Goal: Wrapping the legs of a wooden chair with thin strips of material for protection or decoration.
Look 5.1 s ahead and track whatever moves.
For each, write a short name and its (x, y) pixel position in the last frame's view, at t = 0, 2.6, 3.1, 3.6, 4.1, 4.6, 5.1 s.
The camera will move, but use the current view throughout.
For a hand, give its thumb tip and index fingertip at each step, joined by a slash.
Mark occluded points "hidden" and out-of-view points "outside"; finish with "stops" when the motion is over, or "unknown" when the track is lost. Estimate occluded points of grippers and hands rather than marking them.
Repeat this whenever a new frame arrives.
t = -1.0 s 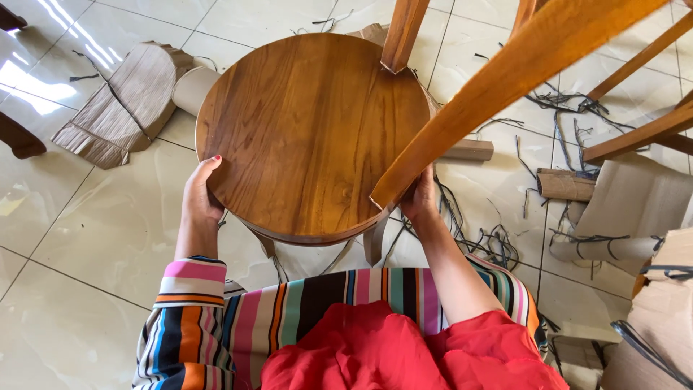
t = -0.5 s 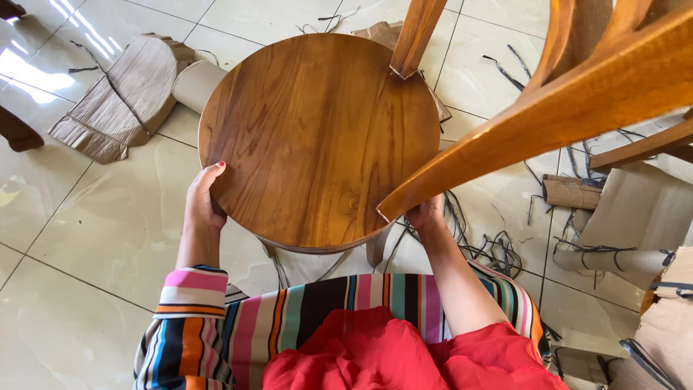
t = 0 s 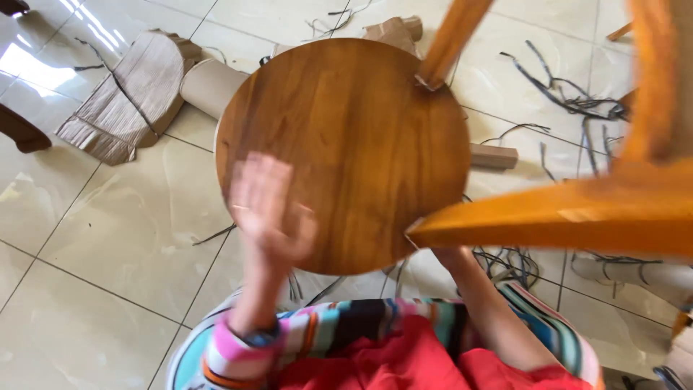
round wooden chair: (342, 155) (331, 121) stops
left hand: (301, 204)/(289, 165) outside (376, 375)/(368, 355) (386, 374)/(384, 349) (443, 322)/(451, 317) (446, 300)/(454, 287) (398, 244)/(393, 206)
right hand: (438, 228)/(433, 226) (383, 303)/(386, 295) (387, 320)/(397, 314) (398, 297)/(394, 293) (402, 285)/(399, 283) (424, 253)/(425, 251) (429, 225)/(430, 222)

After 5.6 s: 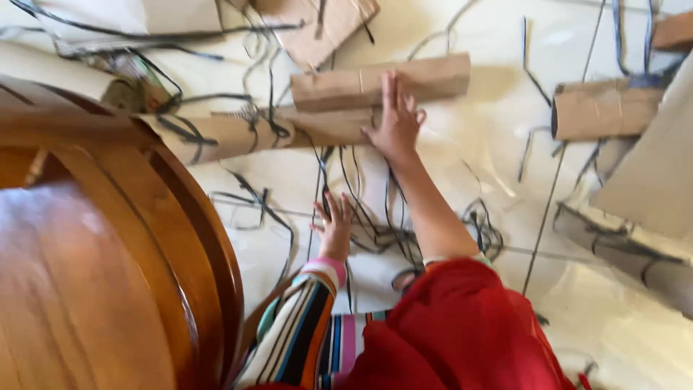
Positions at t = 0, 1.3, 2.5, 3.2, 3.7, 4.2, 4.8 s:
round wooden chair: (97, 260) (97, 260) (97, 260) (97, 260) (97, 260) (162, 319) outside
curled brown cardboard sleeve: (379, 83) (338, 193) outside (317, 285) (325, 298) (306, 333) (309, 346)
left hand: (337, 240)/(344, 199) (375, 272)/(344, 233) (376, 384)/(378, 363) (337, 286)/(304, 265) (275, 368)/(252, 358) outside/(193, 388) (322, 332)/(286, 317)
right hand: (366, 134)/(385, 79) (360, 248)/(376, 204) outside (316, 305)/(321, 250) (305, 294)/(313, 258) (283, 324)/(298, 287) (297, 347)/(296, 295)

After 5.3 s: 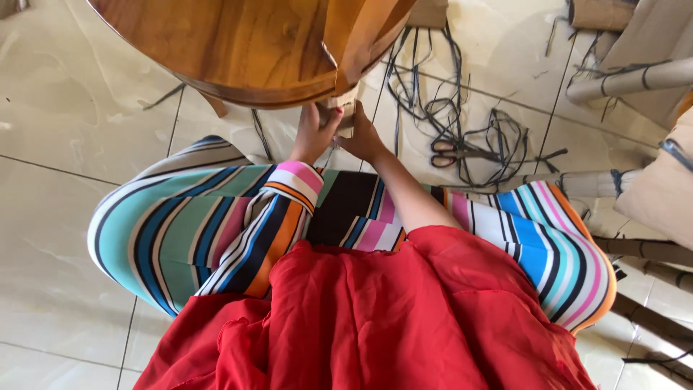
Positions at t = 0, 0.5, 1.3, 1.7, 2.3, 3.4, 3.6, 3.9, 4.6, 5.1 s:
short black strip: (397, 130) (397, 130) (397, 130) (421, 133) (376, 144) (376, 144) (376, 144) (376, 144) (376, 144) hidden
tangle of black strips: (466, 125) (466, 125) (466, 125) (466, 125) (466, 125) (451, 126) (444, 126) (444, 126) (444, 126) (434, 136)
scissors with pink and black handles: (458, 153) (458, 153) (458, 153) (458, 153) (458, 153) (458, 153) (446, 148) (440, 148) stops
left hand: (344, 114)/(317, 88) (353, 181)/(339, 169) (364, 202)/(359, 190) (367, 198)/(363, 185) (365, 198)/(359, 185) (367, 199)/(363, 187) (364, 201)/(360, 188) (358, 199)/(355, 187) (364, 196)/(363, 182) (427, 152)/(421, 109)
right hand: (333, 140)/(353, 101) (375, 184)/(382, 172) (367, 195)/(374, 194) (429, 100)/(426, 98) (392, 149)/(391, 151) (379, 182)/(375, 180) (403, 160)/(407, 151) (386, 170)/(388, 150) (425, 120)/(421, 126) (459, 79)/(452, 89)

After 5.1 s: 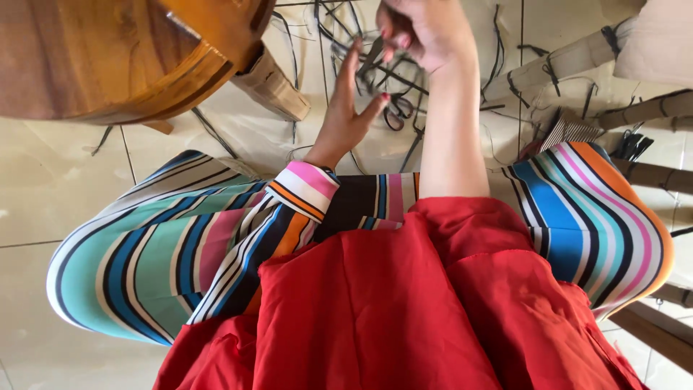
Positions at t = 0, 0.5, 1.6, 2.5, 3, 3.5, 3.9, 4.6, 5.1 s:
black tying strip: hidden hidden hidden hidden hidden hidden hidden (383, 8) (382, 94)
tangle of black strips: (390, 76) (376, 123) (401, 103) (393, 87) (414, 92) (449, 74) stops
left hand: (387, 97)/(363, 50) (355, 140)/(354, 149) (364, 161)/(358, 168) (363, 151)/(364, 145) (353, 115)/(362, 119) (369, 146)/(373, 155) (368, 138)/(372, 147) (371, 144)/(377, 150) (364, 132)/(371, 131)
right hand: outside/(384, 13) (404, 89)/(409, 88) (355, 76)/(366, 53) (392, 21)/(396, 13) (368, 125)/(366, 121) (385, 94)/(391, 67) (381, 110)/(381, 108) (375, 81)/(386, 50) (380, 88)/(384, 81)

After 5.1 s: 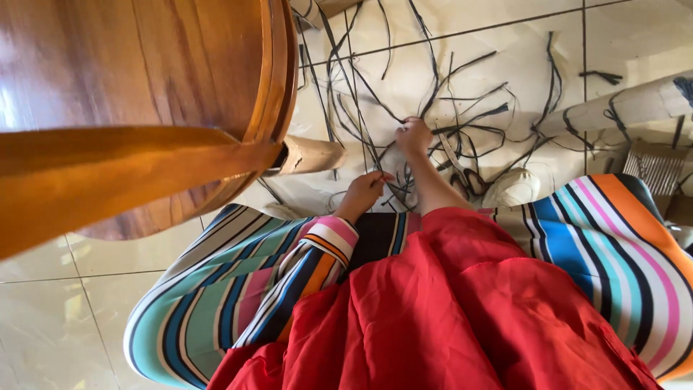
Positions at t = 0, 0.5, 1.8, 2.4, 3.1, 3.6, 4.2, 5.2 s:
curled brown cardboard sleeve: (311, 155) (311, 155) (243, 178) (250, 178) (244, 182) (236, 189) (236, 173) (213, 193)
black tying strip: (403, 135) (384, 144) (290, 146) (291, 135) (273, 149) (251, 163) (267, 174) (280, 158)
left hand: (383, 182)/(390, 179) (375, 154)/(376, 145) (276, 167)/(242, 159) (257, 150)/(249, 149) (264, 148)/(262, 158) (247, 155)/(245, 162) (261, 182)/(259, 177) (276, 176)/(277, 168)
right hand: (400, 130)/(404, 122) (388, 161)/(393, 160) (279, 154)/(276, 128) (268, 161)/(278, 141) (266, 163)/(260, 132) (255, 161)/(244, 130) (255, 144)/(259, 115) (263, 153)/(258, 163)

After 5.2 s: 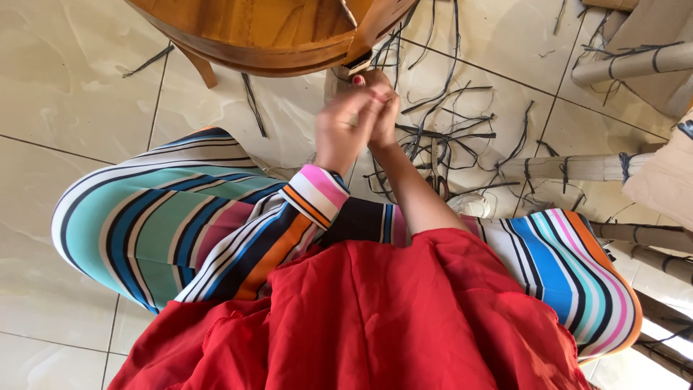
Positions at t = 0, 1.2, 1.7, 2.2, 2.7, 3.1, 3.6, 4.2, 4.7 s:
black tying strip: (366, 92) (356, 89) (349, 92) (358, 90) (352, 96) (355, 96) (337, 93) (342, 80) (342, 77)
left hand: (376, 102)/(381, 95) (347, 86)/(351, 90) (351, 86)/(354, 88) (353, 92)/(357, 96) (351, 103)/(355, 113) (348, 95)/(351, 112) (325, 83)/(334, 92) (325, 75)/(331, 85) (326, 80)/(334, 83)
right hand: (364, 76)/(349, 83) (373, 97)/(363, 98) (351, 106)/(350, 111) (367, 94)/(364, 83) (363, 91)/(357, 99) (361, 95)/(363, 100) (340, 103)/(343, 102) (375, 83)/(365, 88) (364, 91)/(361, 89)

